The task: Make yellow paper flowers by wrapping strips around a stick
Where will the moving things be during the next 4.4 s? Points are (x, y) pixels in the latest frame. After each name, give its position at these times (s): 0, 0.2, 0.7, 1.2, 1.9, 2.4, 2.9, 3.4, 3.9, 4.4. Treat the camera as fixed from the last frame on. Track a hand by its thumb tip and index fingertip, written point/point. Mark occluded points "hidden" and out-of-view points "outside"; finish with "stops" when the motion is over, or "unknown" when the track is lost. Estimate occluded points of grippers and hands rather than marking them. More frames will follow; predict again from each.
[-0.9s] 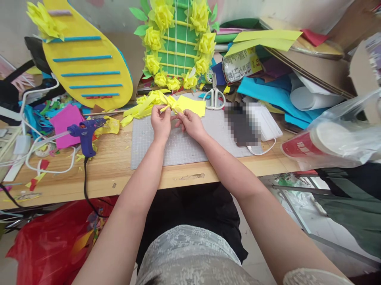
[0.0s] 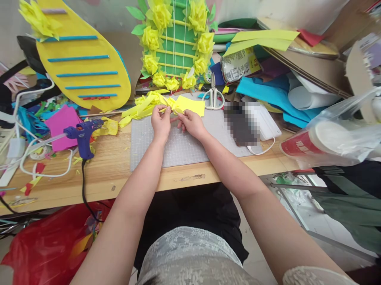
left hand: (171, 105)/(166, 108) (169, 109)/(163, 108) (166, 104)/(166, 107) (165, 105)/(165, 107) (174, 112)/(166, 105) (169, 113)/(164, 111) unknown

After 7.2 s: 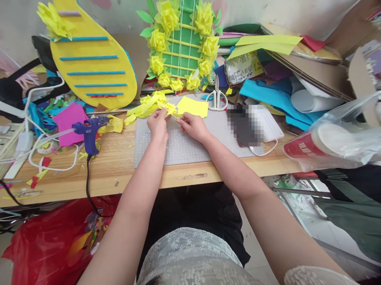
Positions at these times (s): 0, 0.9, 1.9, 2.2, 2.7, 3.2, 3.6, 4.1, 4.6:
yellow paper flower: (170, 109) (173, 107) (173, 108) (172, 108) (169, 106) (155, 101) (178, 117) (172, 120) (175, 118)
thin wooden stick: (176, 117) (179, 117) (179, 117) (179, 116) (178, 115) (183, 112) (192, 98) (195, 102) (186, 105)
left hand: (166, 107)/(165, 112) (174, 112)/(170, 108) (170, 113)/(168, 115) (171, 113)/(169, 113) (169, 113)/(169, 115) (155, 109)/(157, 106) (166, 126)/(172, 127) (163, 132)/(167, 120) (169, 127)/(168, 120)
right hand: (177, 120)/(181, 125) (178, 119)/(184, 124) (177, 123)/(185, 123) (179, 119)/(185, 121) (179, 118)/(182, 120) (184, 115)/(188, 117) (193, 105)/(194, 109) (193, 108)/(195, 109) (190, 114)/(185, 110)

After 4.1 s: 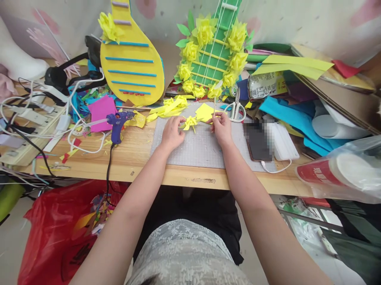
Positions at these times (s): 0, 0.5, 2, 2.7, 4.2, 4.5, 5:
thin wooden stick: (214, 109) (206, 112) (199, 109) (197, 112) (204, 121) (203, 121) (196, 123)
left hand: (180, 132)/(185, 123) (185, 129)/(186, 122) (188, 123)/(192, 117) (186, 124)/(190, 123) (190, 123)/(190, 122) stops
right hand: (212, 115)/(213, 116) (208, 120)/(204, 115) (196, 121)/(199, 119) (196, 124)/(197, 121) (205, 117)/(208, 121) (203, 120)/(207, 124) (199, 121)/(203, 126)

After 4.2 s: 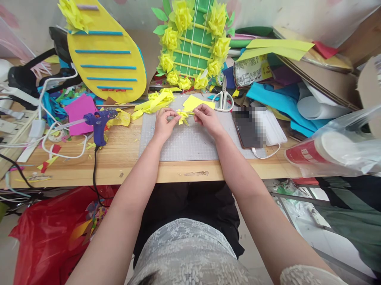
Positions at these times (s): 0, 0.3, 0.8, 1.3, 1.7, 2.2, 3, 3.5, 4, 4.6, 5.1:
yellow paper flower: (184, 116) (183, 116) (182, 117) (183, 118) (183, 117) (182, 118) (183, 120) (186, 114) (188, 106) stops
thin wooden stick: (192, 114) (190, 114) (184, 117) (186, 118) (186, 117) (184, 118) (188, 111) (194, 110) (198, 107) (201, 105) (206, 103)
left hand: (178, 117)/(177, 117) (177, 116)/(177, 115) (179, 117)/(177, 116) (181, 118)/(178, 119) (180, 116)/(178, 115) (182, 117)/(181, 116) (176, 114)/(176, 119) (181, 114)/(177, 122) (182, 111)/(180, 110) (182, 111)/(182, 107) (188, 114)/(190, 109)
right hand: (192, 109)/(196, 113) (191, 113)/(195, 117) (187, 115)/(191, 119) (184, 119)/(184, 117) (185, 117)/(184, 119) (184, 118)/(184, 119) (189, 113)/(189, 111) (189, 113)/(192, 117) (193, 108)/(191, 109) (189, 110)/(193, 101) (193, 108)/(196, 100)

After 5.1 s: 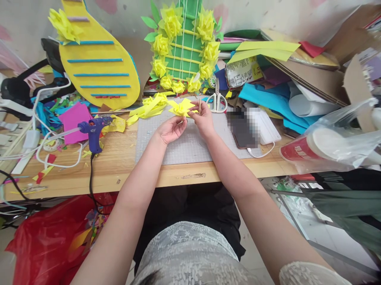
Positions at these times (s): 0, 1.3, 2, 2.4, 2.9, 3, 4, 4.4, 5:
yellow paper flower: (182, 108) (174, 109) (178, 108) (173, 111) (178, 108) (178, 108) (183, 110) (180, 114) (178, 115)
thin wooden stick: (200, 106) (196, 108) (185, 109) (170, 122) (179, 111) (177, 110) hidden hidden hidden
left hand: (183, 117)/(184, 112) (171, 111)/(166, 112) (177, 113)/(173, 112) (171, 112)/(167, 111) (174, 112)/(167, 111) (174, 112)/(166, 111) (180, 114)/(173, 108) (179, 116)/(176, 111) (176, 116)/(166, 114)
right hand: (187, 112)/(190, 103) (196, 105)/(186, 103) (179, 112)/(188, 121) (174, 124)/(174, 126) (181, 115)/(179, 109) (181, 116)/(180, 111) (183, 114)/(187, 112) (184, 117)/(187, 119) (181, 121)/(181, 110)

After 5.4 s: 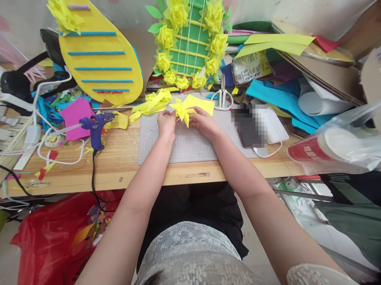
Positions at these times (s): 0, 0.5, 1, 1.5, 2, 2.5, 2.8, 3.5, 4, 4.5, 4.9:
yellow paper flower: (182, 112) (182, 105) (184, 106) (183, 100) (185, 100) (191, 103) (190, 103) (182, 102) stops
thin wooden stick: (189, 112) (179, 97) (181, 97) (188, 112) (193, 112) (193, 113) (193, 114) (183, 111) (183, 109) (183, 108) (185, 111)
left hand: (177, 112)/(168, 112) (177, 107)/(165, 114) (178, 108)/(167, 115) (176, 106)/(177, 104) (179, 108)/(181, 105) (181, 109)/(184, 105) (184, 109)/(182, 107) (177, 107)/(172, 108) (175, 107)/(173, 104) (175, 108)/(165, 112) (179, 108)/(166, 110)
right hand: (187, 115)/(187, 111) (184, 115)/(186, 113) (186, 114)/(193, 111) (190, 112)/(192, 106) (182, 112)/(190, 102) (188, 110)/(197, 102) (184, 111)/(194, 105) (184, 109)/(188, 115) (183, 106)/(186, 115) (183, 109)/(187, 113) (186, 109)/(189, 114)

